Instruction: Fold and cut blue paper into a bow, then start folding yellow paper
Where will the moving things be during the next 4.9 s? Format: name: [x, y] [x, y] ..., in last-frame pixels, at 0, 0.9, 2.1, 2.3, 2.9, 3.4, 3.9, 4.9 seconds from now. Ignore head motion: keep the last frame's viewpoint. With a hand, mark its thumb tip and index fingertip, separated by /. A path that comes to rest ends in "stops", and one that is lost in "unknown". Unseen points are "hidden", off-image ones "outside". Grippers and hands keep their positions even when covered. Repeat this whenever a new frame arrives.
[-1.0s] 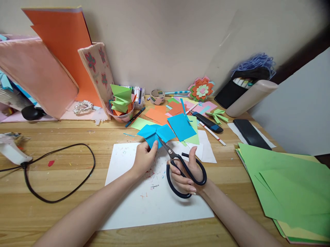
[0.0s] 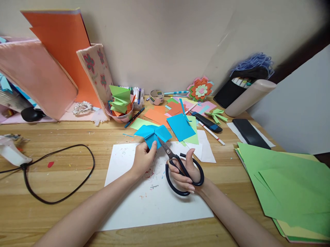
folded blue paper: [154, 134] [156, 134] [157, 135] [157, 135] [145, 130] [153, 135] [158, 139] [156, 139]
black scissors: [176, 162] [178, 162] [179, 161] [179, 162] [180, 165] [176, 169] stops
left hand: [156, 142]/[149, 154] [158, 143]/[151, 155] [160, 144]/[151, 154] [159, 144]/[152, 156] [149, 141]/[141, 145] [158, 147]/[148, 151] [162, 154]/[153, 158] [164, 150]/[152, 154]
right hand: [189, 147]/[178, 172] [191, 147]/[179, 172] [192, 145]/[182, 171] [192, 146]/[181, 172] [195, 163]/[175, 177] [186, 171]/[170, 179] [182, 174]/[170, 179] [176, 176]/[167, 178]

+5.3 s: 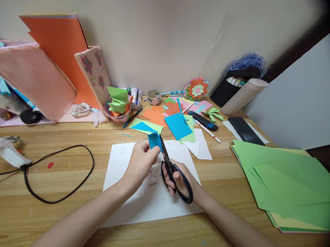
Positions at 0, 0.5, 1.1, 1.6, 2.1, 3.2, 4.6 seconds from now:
folded blue paper: [153, 138] [153, 138] [152, 137] [148, 129] [161, 148] [163, 142] [143, 134]
black scissors: [170, 168] [171, 169] [170, 168] [173, 168] [191, 147] [192, 146] [169, 170]
left hand: [160, 149]/[150, 155] [160, 150]/[150, 155] [160, 149]/[149, 155] [153, 139]/[143, 144] [151, 153]/[146, 151] [153, 135]/[160, 137] [143, 135]/[137, 138]
right hand: [176, 175]/[165, 176] [172, 176]/[165, 177] [161, 175]/[169, 177] [184, 175]/[166, 174] [176, 146]/[181, 147] [177, 146]/[183, 146] [172, 167]/[164, 180]

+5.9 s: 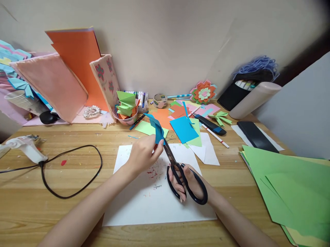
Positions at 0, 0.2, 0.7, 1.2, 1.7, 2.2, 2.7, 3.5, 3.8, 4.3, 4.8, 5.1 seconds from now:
folded blue paper: [158, 130] [157, 131] [152, 131] [147, 131] [148, 132] [149, 134] [149, 136] [150, 136] [150, 136] [150, 136] [151, 136] [153, 137]
black scissors: [178, 171] [176, 172] [175, 175] [175, 177] [174, 171] [174, 162] stops
left hand: [162, 142]/[156, 151] [160, 142]/[155, 156] [155, 142]/[155, 156] [154, 143]/[155, 157] [157, 149]/[162, 158] [158, 148]/[160, 162] [161, 150]/[163, 166] [159, 149]/[162, 166] [159, 148]/[162, 165] [159, 148]/[162, 165] [160, 150]/[161, 166] [161, 151]/[163, 168]
right hand: [185, 164]/[170, 180] [183, 166]/[167, 180] [172, 177]/[167, 183] [161, 181]/[171, 183] [163, 175]/[174, 174] [165, 171]/[178, 166] [164, 169]/[176, 165] stops

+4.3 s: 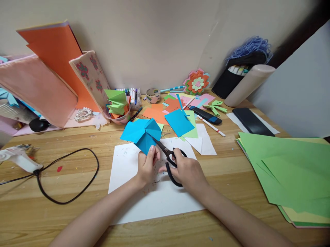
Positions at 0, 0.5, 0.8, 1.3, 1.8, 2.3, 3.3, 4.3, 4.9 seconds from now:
folded blue paper: [143, 134] [144, 133] [147, 134] [146, 136] [149, 135] [148, 137] [150, 134] [152, 134] [154, 133]
black scissors: [169, 156] [169, 155] [169, 155] [169, 156] [169, 157] [169, 157] [175, 170] stops
left hand: [153, 145]/[158, 161] [154, 146]/[157, 162] [156, 147]/[159, 164] [156, 147]/[158, 163] [157, 149]/[160, 165] [157, 149]/[160, 165] [156, 152]/[146, 160] [158, 150]/[149, 159] [158, 150]/[150, 161]
right hand: [160, 163]/[173, 159] [159, 165]/[173, 159] [160, 164]/[173, 159] [160, 162]/[174, 160] [159, 166]/[173, 160] [160, 164]/[173, 161] [180, 161]/[169, 179] [177, 163]/[168, 177] [175, 165]/[169, 176]

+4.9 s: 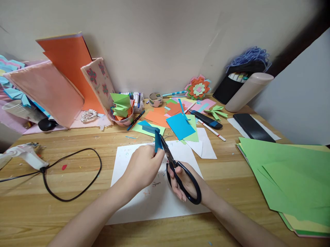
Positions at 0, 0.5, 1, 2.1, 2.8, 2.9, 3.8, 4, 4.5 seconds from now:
folded blue paper: [156, 135] [154, 124] [166, 152] [160, 149] [164, 151] [166, 151] [167, 150] [167, 149] [166, 152]
black scissors: [175, 169] [196, 150] [202, 136] [205, 140] stops
left hand: [160, 151]/[152, 161] [158, 137]/[163, 152] [158, 159]/[168, 170] [152, 142]/[165, 152] [166, 157]/[169, 158] [165, 154]/[170, 157] [165, 149]/[163, 154] [164, 147]/[162, 151] [167, 150]/[168, 152]
right hand: [176, 166]/[170, 177] [197, 145]/[185, 154] [201, 141]/[202, 133] [177, 157]/[166, 152] [170, 151]/[173, 152] [171, 150]/[175, 152] [172, 153]/[174, 144] [173, 155]/[174, 143] [176, 149]/[176, 151]

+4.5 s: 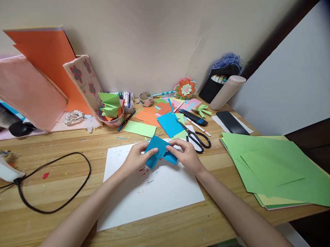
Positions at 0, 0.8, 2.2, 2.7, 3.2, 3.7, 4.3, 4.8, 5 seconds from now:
folded blue paper: [158, 150] [159, 155] [158, 160] [158, 159] [158, 158] [158, 157] [157, 159] stops
left hand: [158, 148]/[160, 150] [156, 149]/[153, 154] [154, 150]/[151, 158] [162, 161]/[157, 155] [159, 161]/[160, 148] [152, 159]/[160, 146] [156, 156]/[157, 155] [154, 152]/[154, 159] [157, 154]/[154, 160]
right hand: [167, 147]/[167, 149] [164, 149]/[166, 149] [161, 153]/[163, 149] [164, 153]/[166, 156] [164, 155]/[165, 158] [166, 151]/[168, 158] [164, 153]/[164, 160] [161, 156]/[163, 158] [162, 155]/[165, 159]

